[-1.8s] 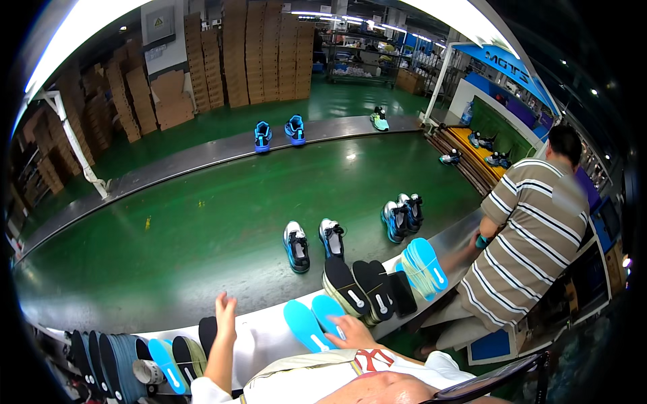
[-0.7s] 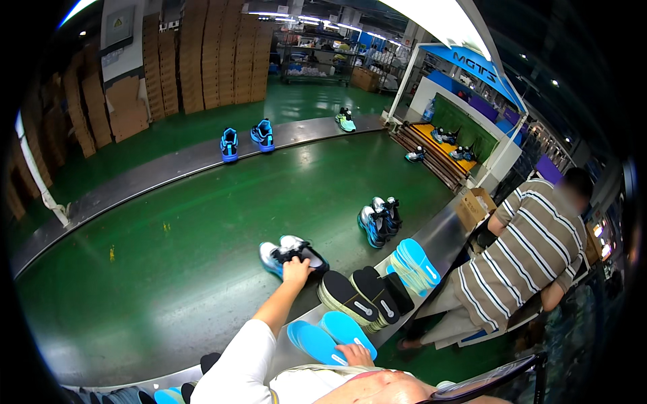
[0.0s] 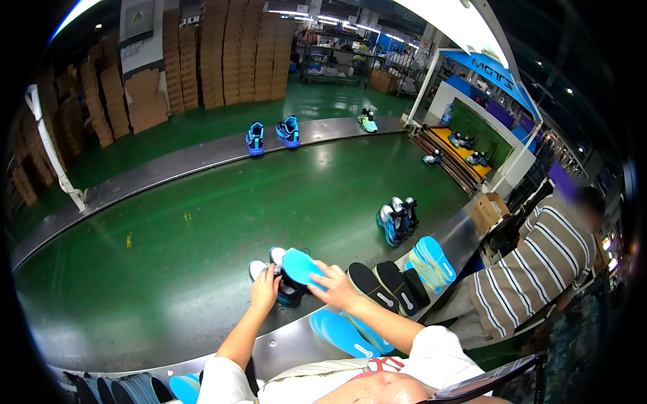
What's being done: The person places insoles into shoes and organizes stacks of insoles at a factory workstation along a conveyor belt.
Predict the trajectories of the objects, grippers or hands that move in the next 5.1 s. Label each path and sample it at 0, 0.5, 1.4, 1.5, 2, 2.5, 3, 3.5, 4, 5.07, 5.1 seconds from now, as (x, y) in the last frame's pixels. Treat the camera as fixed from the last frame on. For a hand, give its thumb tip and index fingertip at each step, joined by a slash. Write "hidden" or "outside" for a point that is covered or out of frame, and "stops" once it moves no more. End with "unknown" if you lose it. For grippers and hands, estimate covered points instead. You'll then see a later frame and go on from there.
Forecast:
white, black and blue sneaker: (273, 283) (278, 292) (266, 291) (266, 291) (263, 292) (262, 293) (264, 293) (255, 288) (255, 294) (240, 301) (240, 301)
light blue insole: (306, 271) (294, 288) (275, 290) (275, 291) (267, 292) hidden hidden hidden hidden (252, 308) (252, 308)
left hand: (281, 282)/(273, 265) (267, 270)/(260, 267) (260, 274)/(260, 275) (259, 274)/(260, 275) (255, 274)/(257, 276) (252, 277)/(255, 277) (253, 274)/(247, 270) (270, 289)/(264, 281) (250, 290)/(240, 276) (216, 282)/(213, 282) (212, 281)/(209, 279)
right hand: (313, 288)/(313, 278) (309, 301)/(312, 301) (287, 302)/(288, 291) (290, 303)/(291, 295) (278, 295)/(279, 296) (278, 300)/(280, 297) (272, 299)/(267, 296) (257, 304)/(249, 294) (252, 307)/(247, 299) (388, 335)/(391, 315) (389, 331)/(393, 311)

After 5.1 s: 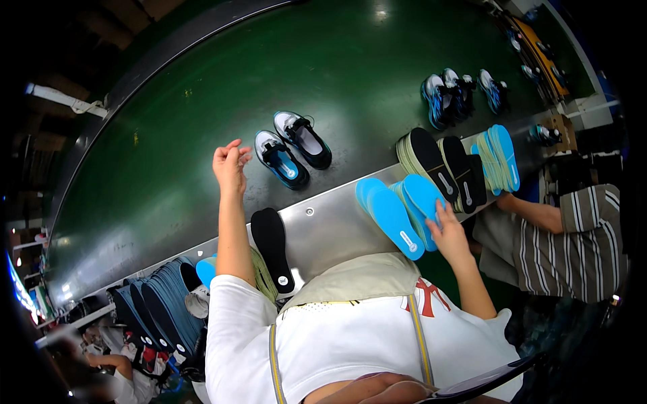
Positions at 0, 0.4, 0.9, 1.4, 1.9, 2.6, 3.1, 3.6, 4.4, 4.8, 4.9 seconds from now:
white, black and blue sneaker: (303, 139) (301, 141) (301, 142) (302, 141) (300, 147) (299, 150) (298, 149) (292, 150) (278, 155) stops
white, black and blue sneaker: (459, 94) (459, 94) (459, 94) (459, 94) (459, 94) (459, 94) (459, 94) (459, 94) (459, 94) (438, 89) (443, 89)
light blue insole: (425, 202) (321, 153) (298, 147) (296, 146) hidden hidden (285, 160) stops
left hand: (237, 148)/(233, 147) (288, 125)/(277, 113) (292, 131)/(287, 128) (288, 128)/(287, 128) (287, 132)/(285, 130) (291, 142)/(281, 131) (289, 138)/(283, 129) (277, 139)/(269, 135) (209, 290)/(209, 291) (211, 289)/(211, 291) (203, 288)/(207, 292)
right hand: (429, 221)/(438, 198) (329, 153)/(333, 155) (314, 157)/(315, 150) (315, 158)/(314, 156) (312, 161)/(314, 160) (308, 160)/(312, 157) (311, 181)/(314, 161) (426, 115)/(423, 104) (419, 181)/(419, 163) (422, 130)/(427, 111) (431, 121)/(438, 106)

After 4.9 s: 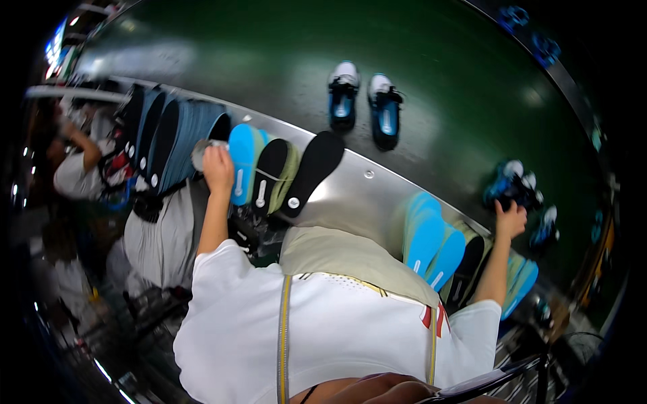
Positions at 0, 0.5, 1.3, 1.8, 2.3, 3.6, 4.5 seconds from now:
white, black and blue sneaker: (504, 183) (503, 175) (480, 148) (480, 148) (482, 146) (467, 152) (459, 151)
white, black and blue sneaker: (526, 194) (526, 180) (504, 169) stops
light blue insole: (424, 240) (424, 240) (431, 247) (444, 259) (510, 176) (470, 158) (455, 150)
worn white cup: (207, 156) (219, 158) (368, 196) (397, 225) (418, 226) stops
left hand: (221, 149)/(221, 154) (208, 148)/(203, 151) (381, 224)/(376, 222) (406, 230)/(414, 222) (487, 156)/(499, 133) (474, 131)/(468, 126) (466, 129)/(461, 129)
right hand: (497, 203)/(511, 201) (499, 191)/(509, 189) (418, 267)/(445, 255) (425, 285)/(444, 279) (498, 195)/(501, 193) (463, 169)/(467, 167) (453, 170)/(451, 166)

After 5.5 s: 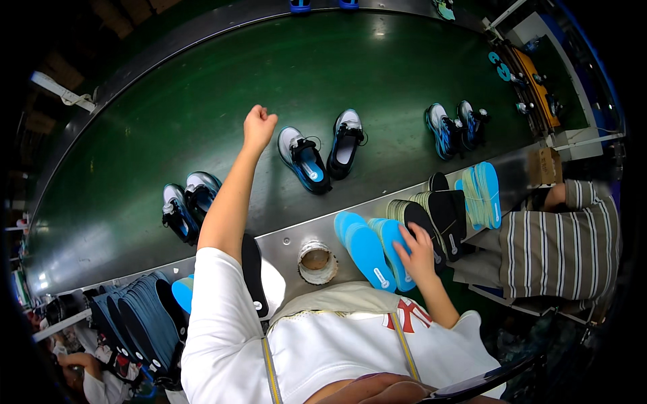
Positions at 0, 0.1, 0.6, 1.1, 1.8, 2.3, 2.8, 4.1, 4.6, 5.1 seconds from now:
white, black and blue sneaker: (304, 160) (304, 160) (304, 160) (304, 160) (304, 160) (304, 160) (304, 160) (268, 165) stops
white, black and blue sneaker: (345, 143) (345, 143) (332, 149) (331, 163) (325, 165) (320, 166) (318, 168) (310, 162) stops
white, black and blue sneaker: (441, 130) (441, 130) (441, 130) (441, 130) (441, 130) (441, 130) (441, 130) (441, 130) (419, 135) (354, 147)
white, black and blue sneaker: (470, 124) (470, 124) (470, 124) (470, 124) (470, 124) (470, 124) (470, 124) (457, 129) (437, 135) (381, 137)
light blue insole: (398, 252) (399, 251) (409, 203) (342, 170) (332, 167) (324, 167) hidden (314, 161) stops
left hand: (273, 116)/(268, 117) (292, 110)/(288, 106) (335, 141)/(332, 128) (327, 140)/(318, 140) (322, 144)/(312, 150) (317, 145)/(307, 151) (313, 148)/(306, 152) (284, 149)/(284, 136) (286, 152)/(277, 143) (282, 144)/(279, 146)
right hand: (397, 246)/(403, 228) (398, 264)/(407, 242) (416, 239)/(418, 224) (344, 171)/(348, 169) (343, 184)/(343, 178) (332, 177)/(333, 176) (326, 179)/(331, 177) (457, 144)/(468, 133) (436, 156)/(440, 153) (390, 214)/(392, 194)

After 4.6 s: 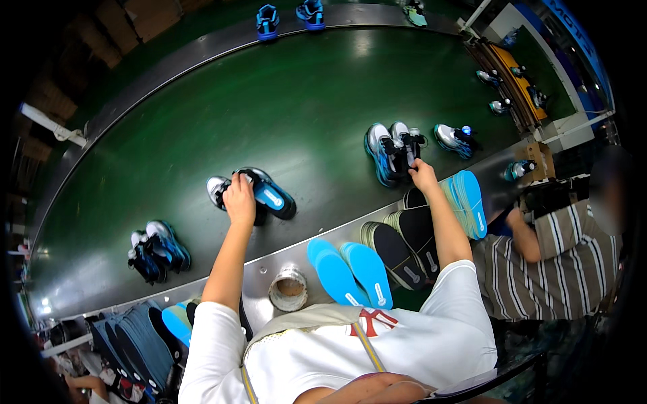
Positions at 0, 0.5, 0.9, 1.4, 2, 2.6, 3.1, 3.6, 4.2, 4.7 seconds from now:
white, black and blue sneaker: (382, 154) (306, 177) (306, 177) (306, 180) (307, 183) (306, 183) (307, 184) (308, 184) stops
white, black and blue sneaker: (406, 149) (338, 162) (338, 162) (338, 162) (338, 162) (338, 162) (338, 162) (338, 162) (338, 162) (343, 168)
light blue insole: (340, 279) (340, 279) (348, 274) (337, 193) (312, 185) (312, 181) hidden hidden (321, 196) (321, 196)
left hand: (250, 183)/(241, 175) (243, 177)/(241, 179) (263, 149)/(262, 155) (315, 154)/(306, 169) (307, 156)/(305, 174) (309, 159)/(303, 173) (311, 162)/(306, 174) (305, 165)/(291, 157) (306, 169)/(297, 162) (340, 155)/(331, 145)
right hand: (409, 171)/(413, 167) (350, 242)/(350, 222) (356, 301)/(367, 288) (351, 213)/(353, 205) (315, 190)/(320, 187) (325, 194)/(325, 193) (319, 192)/(320, 189) (320, 194)/(322, 191) (325, 216)/(337, 209) (412, 258)/(420, 237)

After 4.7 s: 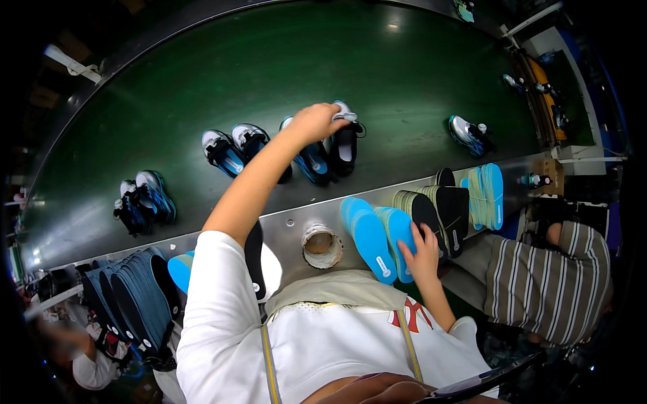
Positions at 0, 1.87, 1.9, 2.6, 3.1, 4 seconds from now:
light blue insole: (403, 242) (347, 144) (347, 144) hidden hidden (353, 147)
left hand: (343, 125)/(336, 113) (351, 121)/(337, 125) (351, 121)/(337, 125) (349, 125)/(337, 126) (348, 125)/(337, 126) (350, 119)/(341, 121)
right hand: (402, 245)/(414, 225) (356, 156)/(355, 154) (355, 155)/(355, 153) (354, 159)/(353, 157) (350, 162)/(351, 159) (365, 165)/(363, 160)

